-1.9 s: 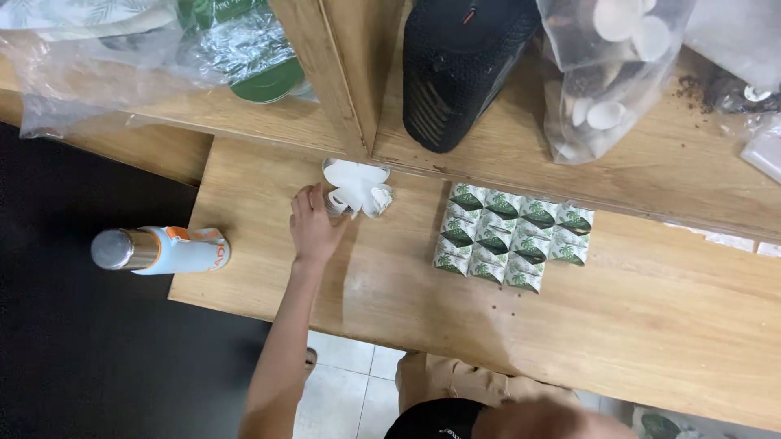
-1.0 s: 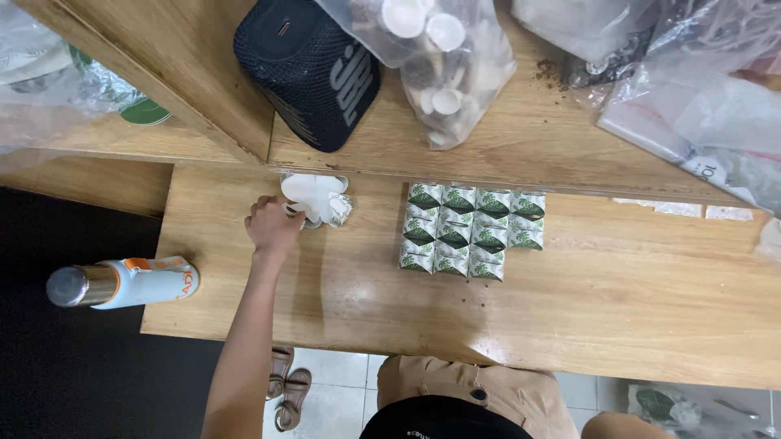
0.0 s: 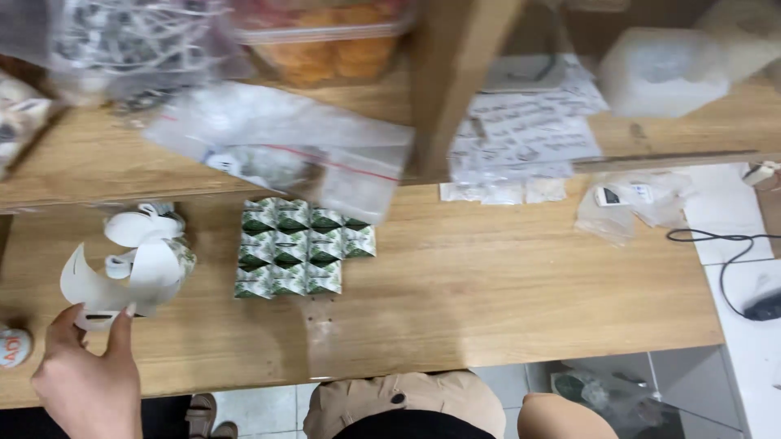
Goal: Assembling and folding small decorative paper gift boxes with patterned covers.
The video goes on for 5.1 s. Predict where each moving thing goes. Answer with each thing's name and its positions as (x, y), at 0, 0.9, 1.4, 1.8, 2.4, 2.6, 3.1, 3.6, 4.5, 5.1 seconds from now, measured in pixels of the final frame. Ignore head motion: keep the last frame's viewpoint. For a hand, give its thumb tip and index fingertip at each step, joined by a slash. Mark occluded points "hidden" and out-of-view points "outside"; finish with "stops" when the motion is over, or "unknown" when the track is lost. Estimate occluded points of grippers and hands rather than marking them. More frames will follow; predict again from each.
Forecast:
leaf-patterned paper gift box: (120, 287) (443, 272) (446, 277) (443, 274) (440, 272) (441, 274) (445, 268) (453, 272) (461, 277) (449, 276)
clear packet with cream flower: (544, 190) (520, 178) (475, 258) (454, 265) (446, 271) (449, 273) (448, 268) (459, 271) (472, 275) (456, 276)
left hand: (130, 316)/(85, 319) (428, 297)/(413, 277) (433, 290)/(403, 263) (417, 281)/(409, 260) (416, 286)/(408, 268) (417, 287)/(408, 270) (424, 290)/(426, 275) (441, 290)/(422, 268) (444, 292)/(408, 270) (438, 295)/(418, 274)
right hand: (566, 428)/(532, 417) (509, 177)/(538, 172) (470, 268)/(471, 236) (446, 279)/(463, 246) (456, 270)/(459, 245) (471, 268)/(459, 243) (481, 285)/(489, 272) (475, 275)/(485, 252) (489, 273)/(506, 253) (476, 275)/(477, 258)

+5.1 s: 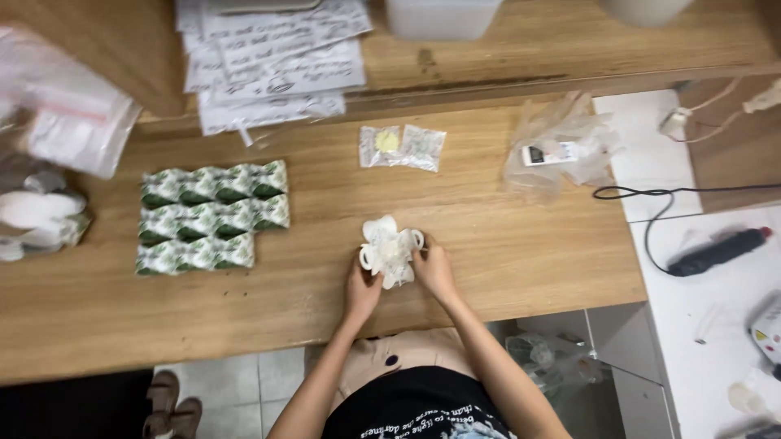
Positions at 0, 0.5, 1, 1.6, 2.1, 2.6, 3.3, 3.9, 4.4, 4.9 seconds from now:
leaf-patterned paper gift box: (389, 251) (381, 246) (376, 244) (370, 256) (371, 275) (377, 317) (369, 305) (351, 279) (359, 264) (350, 261)
left hand: (380, 271)/(361, 249) (382, 268)/(374, 228) (386, 259)/(379, 226) (387, 267)/(379, 245) (360, 275)/(362, 277) (369, 303)/(369, 299) (362, 299)/(360, 297) (340, 279)/(341, 276) (352, 264)/(349, 264) (341, 278)/(312, 245)
right hand: (414, 250)/(417, 232) (397, 252)/(394, 233) (386, 251)/(389, 242) (384, 257)/(386, 250) (380, 280)/(379, 272) (384, 313)/(383, 305) (378, 310)/(378, 303) (369, 290)/(366, 274) (368, 269)/(364, 258) (371, 267)/(367, 258)

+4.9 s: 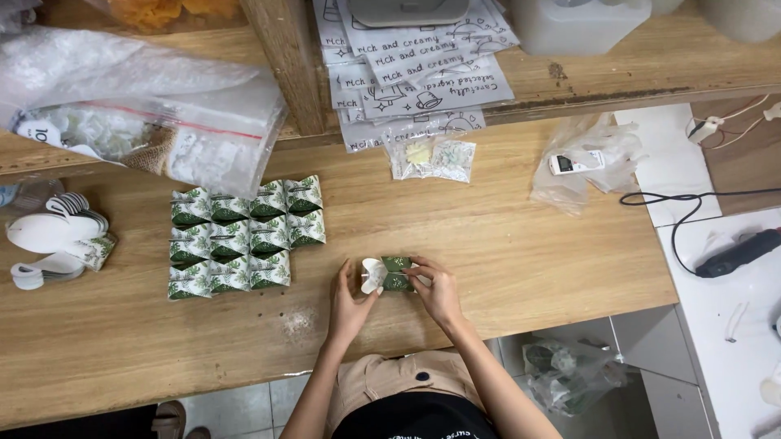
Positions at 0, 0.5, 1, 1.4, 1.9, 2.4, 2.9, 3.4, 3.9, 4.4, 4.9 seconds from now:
leaf-patterned paper gift box: (389, 273) (397, 273) (398, 276) (400, 272) (408, 271) (388, 287) (378, 282) (389, 266) (390, 263) (388, 264) (382, 272)
left hand: (379, 290)/(350, 258) (389, 288)/(383, 258) (390, 286)/(384, 256) (396, 283)/(386, 249) (401, 272)/(410, 258) (384, 270)/(406, 261) (348, 292)/(358, 286) (380, 272)/(374, 255) (389, 273)/(379, 251) (391, 273)/(372, 249) (375, 291)/(354, 282)
right hand: (411, 278)/(406, 269) (411, 277)/(408, 269) (409, 277)/(406, 270) (419, 271)/(415, 265) (419, 273)/(425, 257) (426, 278)/(409, 254) (396, 281)/(386, 257) (400, 274)/(408, 246) (410, 262)/(413, 254) (409, 261)/(414, 258) (402, 280)/(401, 265)

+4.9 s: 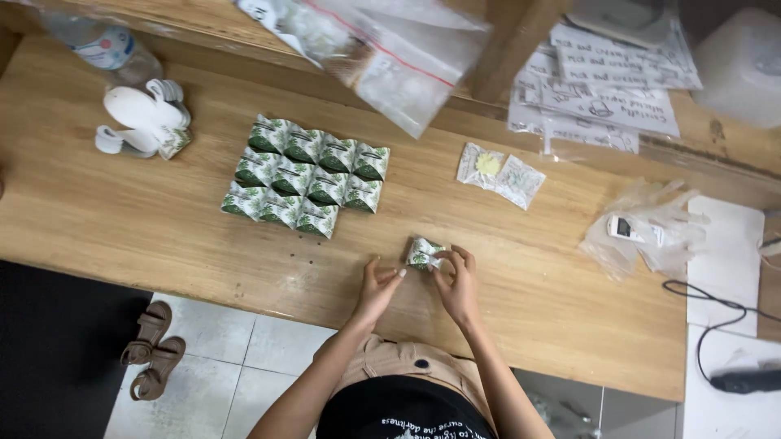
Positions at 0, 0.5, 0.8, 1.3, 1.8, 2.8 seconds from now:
leaf-patterned paper gift box: (425, 254) (357, 233) (345, 230) (372, 245) stops
left hand: (402, 271)/(380, 257) (329, 250)/(354, 244) (325, 243)/(348, 241) (357, 256)/(367, 258) (333, 305)/(319, 298) (162, 158)/(134, 139)
right hand: (434, 269)/(438, 255) (374, 234)/(376, 226) (359, 234)/(368, 219) (457, 318)/(454, 313) (507, 286)/(500, 283) (264, 252)/(265, 250)

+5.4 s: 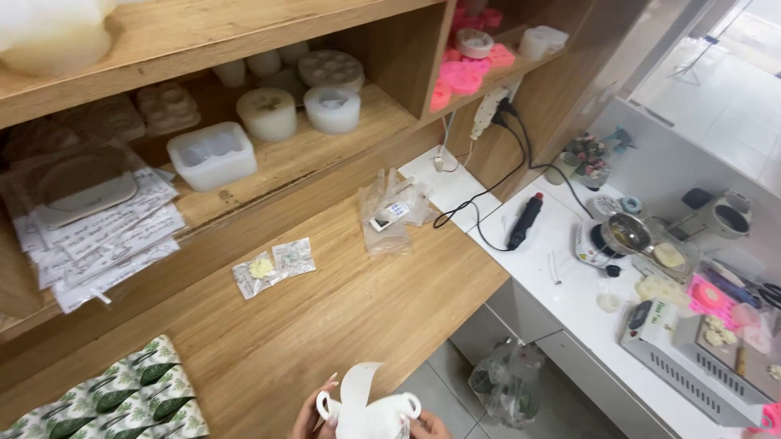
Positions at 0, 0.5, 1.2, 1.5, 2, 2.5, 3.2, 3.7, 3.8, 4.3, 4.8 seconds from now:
leaf-patterned paper gift box: (367, 412) (323, 343) (303, 332) (309, 318) (299, 326) (297, 324) (297, 316) (301, 320) stops
clear packet with pale blue flower: (293, 256) (293, 256) (294, 227) (304, 205) (292, 311) (289, 313) (296, 312) (300, 316) (299, 314) (293, 316) (291, 322)
left hand: (334, 413)/(329, 386) (295, 372)/(287, 360) (308, 364)/(299, 363) (317, 340)/(307, 339) (305, 353)/(280, 346) (304, 354)/(277, 344) (318, 333)/(281, 321) (321, 338)/(280, 321) stops
right hand: (404, 408)/(400, 402) (355, 312)/(356, 308) (291, 233)/(314, 218) (310, 212)/(313, 204) (305, 313)/(294, 294) (304, 317)/(291, 298) (318, 299)/(317, 296) (303, 303)/(308, 300) (305, 301)/(309, 299) (294, 305)/(306, 297) (293, 309)/(307, 294)

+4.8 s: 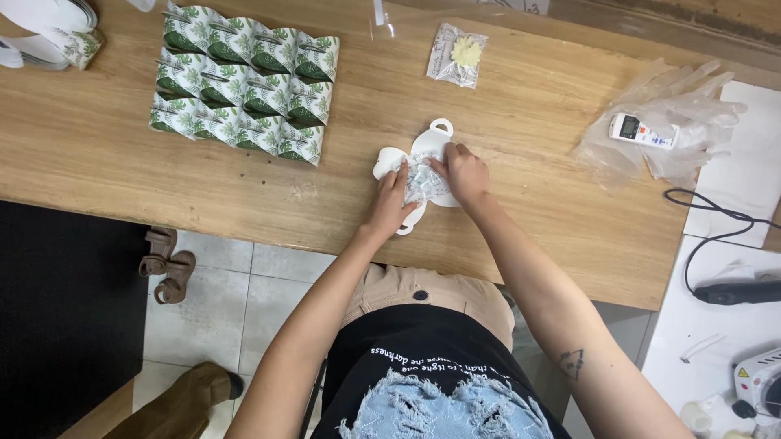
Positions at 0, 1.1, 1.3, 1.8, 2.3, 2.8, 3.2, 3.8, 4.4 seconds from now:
leaf-patterned paper gift box: (419, 178) (423, 187) (423, 181) (434, 183) (436, 185) (436, 184) (424, 202) (418, 188) (418, 187)
left hand: (419, 205)/(404, 161) (415, 202)/(402, 190) (412, 192)/(397, 167) (431, 199)/(430, 156) (434, 202)/(448, 165) (440, 207)/(443, 169) (428, 206)/(427, 190) (410, 200)/(405, 171) (403, 204)/(399, 166)
right hand: (427, 162)/(449, 161) (444, 183)/(454, 169) (445, 190)/(453, 166) (440, 201)/(450, 161) (441, 192)/(442, 185) (439, 197)/(441, 192) (438, 199)/(438, 196) (435, 195)/(435, 189) (429, 192)/(430, 188)

